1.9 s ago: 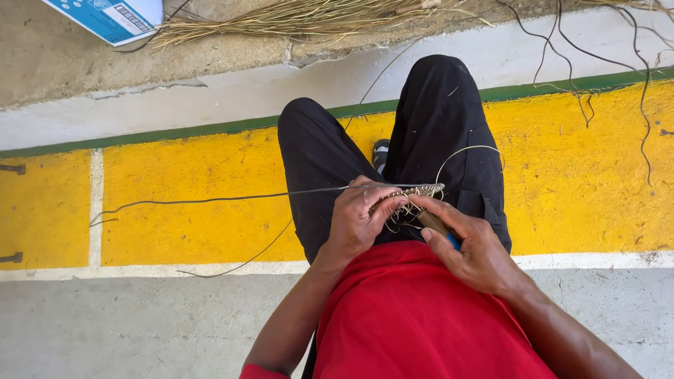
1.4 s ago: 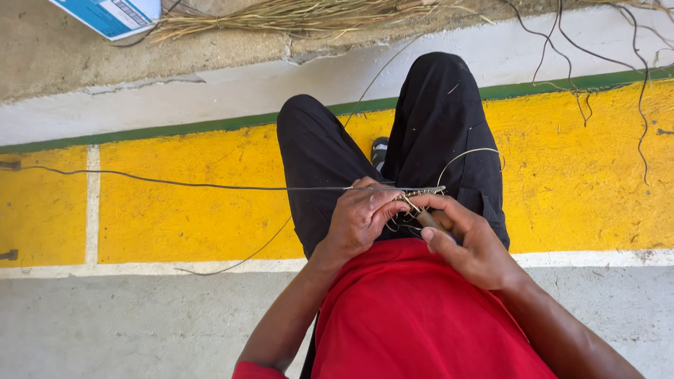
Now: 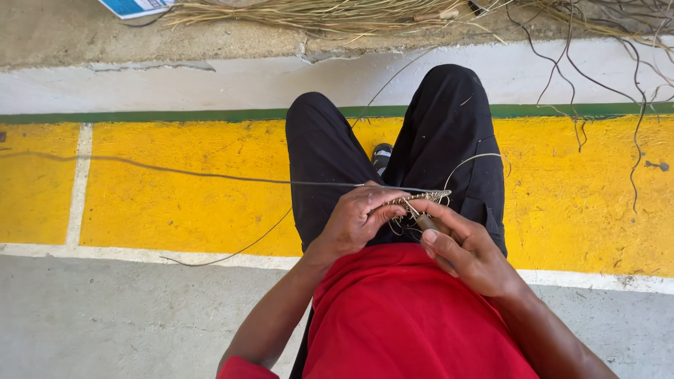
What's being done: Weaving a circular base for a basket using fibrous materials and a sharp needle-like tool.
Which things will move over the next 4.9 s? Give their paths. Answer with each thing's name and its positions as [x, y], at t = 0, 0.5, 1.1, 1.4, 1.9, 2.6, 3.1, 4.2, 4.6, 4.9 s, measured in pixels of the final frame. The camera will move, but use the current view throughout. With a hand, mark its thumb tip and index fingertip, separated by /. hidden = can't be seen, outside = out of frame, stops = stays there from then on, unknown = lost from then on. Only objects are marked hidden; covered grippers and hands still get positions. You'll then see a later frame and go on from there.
woven fiber basket base: [412, 200] [412, 199] [414, 200] [413, 199] [393, 181] [402, 201] [401, 228] [406, 213] stops
blue-handled awl: [427, 224] [426, 225] [427, 226] [431, 229] [432, 232] [442, 237] stops
left hand: [405, 214]/[408, 194] [404, 212]/[406, 194] [405, 213]/[409, 192] [401, 210]/[407, 191] [384, 182]/[383, 170] [369, 187]/[377, 180] [395, 243]/[394, 227] [404, 196]/[407, 191] [403, 198]/[404, 194] [402, 198]/[403, 195]
right hand: [425, 237]/[421, 208] [421, 238]/[417, 208] [422, 236]/[415, 204] [420, 242]/[413, 203] [419, 246]/[413, 206] [444, 208]/[448, 195] [430, 255]/[427, 232] [431, 218]/[441, 211] [429, 215]/[439, 209] [426, 215]/[431, 210]

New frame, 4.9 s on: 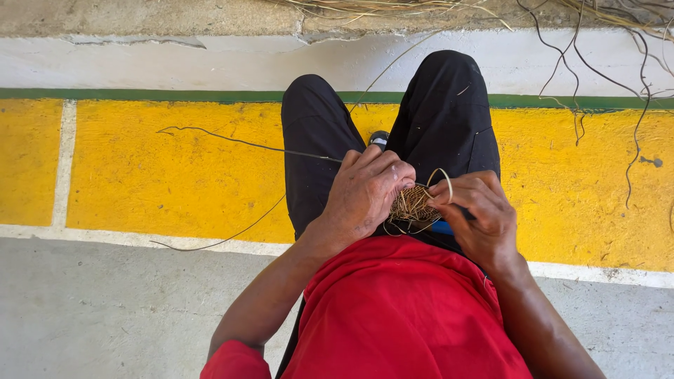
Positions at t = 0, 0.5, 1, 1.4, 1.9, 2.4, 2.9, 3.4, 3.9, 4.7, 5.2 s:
woven fiber basket base: [406, 203] [417, 211] [419, 214] [416, 212] [416, 205] [415, 201] [405, 200] [406, 203] [405, 201] [420, 214] [417, 206]
left hand: [406, 184]/[407, 181] [413, 203]/[410, 195] [411, 202]/[413, 194] [413, 200]/[411, 192] [414, 190]/[414, 187] [409, 186]/[418, 178] [404, 187]/[423, 176] [406, 184]/[424, 175] [403, 184]/[421, 175] [405, 211]/[432, 201] [405, 196]/[410, 187]
right hand: [430, 203]/[436, 198] [430, 193]/[422, 184] [431, 185]/[424, 176] [427, 170]/[427, 167] [432, 122]/[448, 145] [462, 161]/[457, 175] [436, 211]/[441, 204] [430, 197]/[440, 192] [425, 195]/[436, 190] [421, 200]/[415, 195] [421, 175]/[410, 160]

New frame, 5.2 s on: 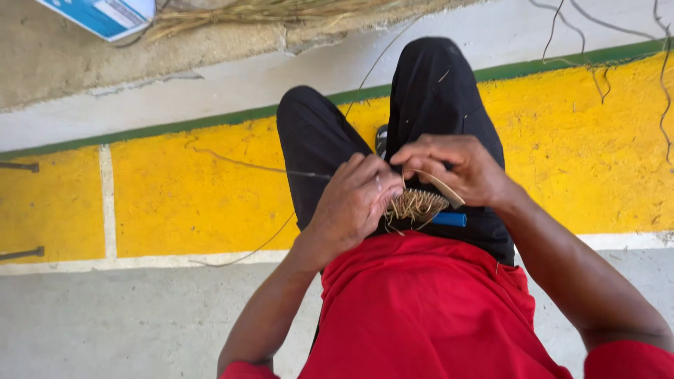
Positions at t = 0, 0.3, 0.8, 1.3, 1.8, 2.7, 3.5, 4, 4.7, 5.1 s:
woven fiber basket base: [412, 204] [414, 205] [409, 203] [398, 203] [397, 205] [411, 215] [415, 211] [392, 220] [397, 217] [405, 218]
left hand: [398, 196]/[401, 186] [403, 194]/[403, 189] [398, 192]/[408, 181] [389, 191]/[406, 177] [391, 193]/[407, 179] [397, 209]/[393, 200] [400, 210]/[401, 199] [383, 244]/[374, 233] [384, 232]/[377, 228] [394, 242]/[383, 228]
right hand: [413, 171]/[399, 158] [407, 167]/[405, 163] [434, 180]/[442, 186] [419, 210]/[421, 200] [413, 196]/[414, 190] [415, 143]/[411, 138] [413, 141]/[429, 156] [419, 247]/[421, 230] [419, 237]/[416, 229] [424, 237]/[425, 218]

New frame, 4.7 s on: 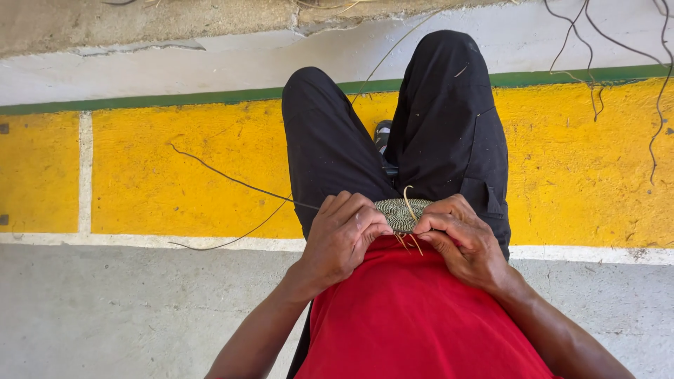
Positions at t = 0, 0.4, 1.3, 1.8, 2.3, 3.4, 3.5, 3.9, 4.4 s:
woven fiber basket base: [402, 215] [411, 216] [423, 212] [419, 200] [415, 198] [419, 208] [419, 206] [420, 198] [421, 200]
left hand: [388, 228]/[382, 224] [398, 240]/[389, 224] [413, 208]/[415, 198] [410, 190]/[412, 181] [406, 187]/[425, 168] [411, 197]/[403, 186] [412, 196]/[406, 187] [412, 183]/[412, 178] [425, 180]/[424, 180]
right hand: [421, 237]/[419, 228] [426, 237]/[430, 218] [432, 191]/[430, 182] [445, 172]/[443, 186] [439, 198]/[446, 187] [422, 191]/[412, 180] [424, 189]/[420, 184] [446, 103]/[446, 103] [435, 134]/[466, 154]

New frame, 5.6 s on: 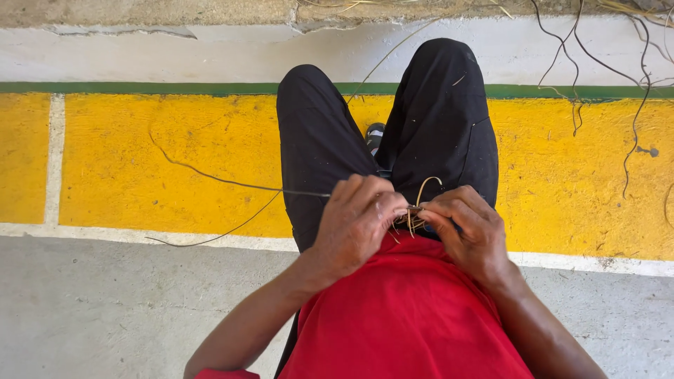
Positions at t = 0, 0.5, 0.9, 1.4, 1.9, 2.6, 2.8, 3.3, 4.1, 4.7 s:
woven fiber basket base: [411, 215] [411, 213] [414, 202] [413, 196] [409, 200] [415, 204] [417, 207] [417, 203] [411, 201] [409, 202]
left hand: [404, 210]/[401, 202] [399, 203]/[408, 197] [400, 186]/[420, 178] [405, 178]/[429, 169] [404, 187]/[430, 173] [402, 193]/[406, 186] [403, 196]/[412, 188] [402, 194]/[411, 181] [411, 194]/[419, 175] [413, 193]/[416, 173]
right hand: [424, 211]/[431, 205] [425, 179]/[427, 189] [447, 174]/[439, 179] [444, 192]/[449, 186] [429, 195]/[440, 185] [430, 164]/[419, 150] [414, 166]/[434, 171] [419, 160]/[445, 174] [426, 204]/[431, 188] [422, 191]/[429, 183]

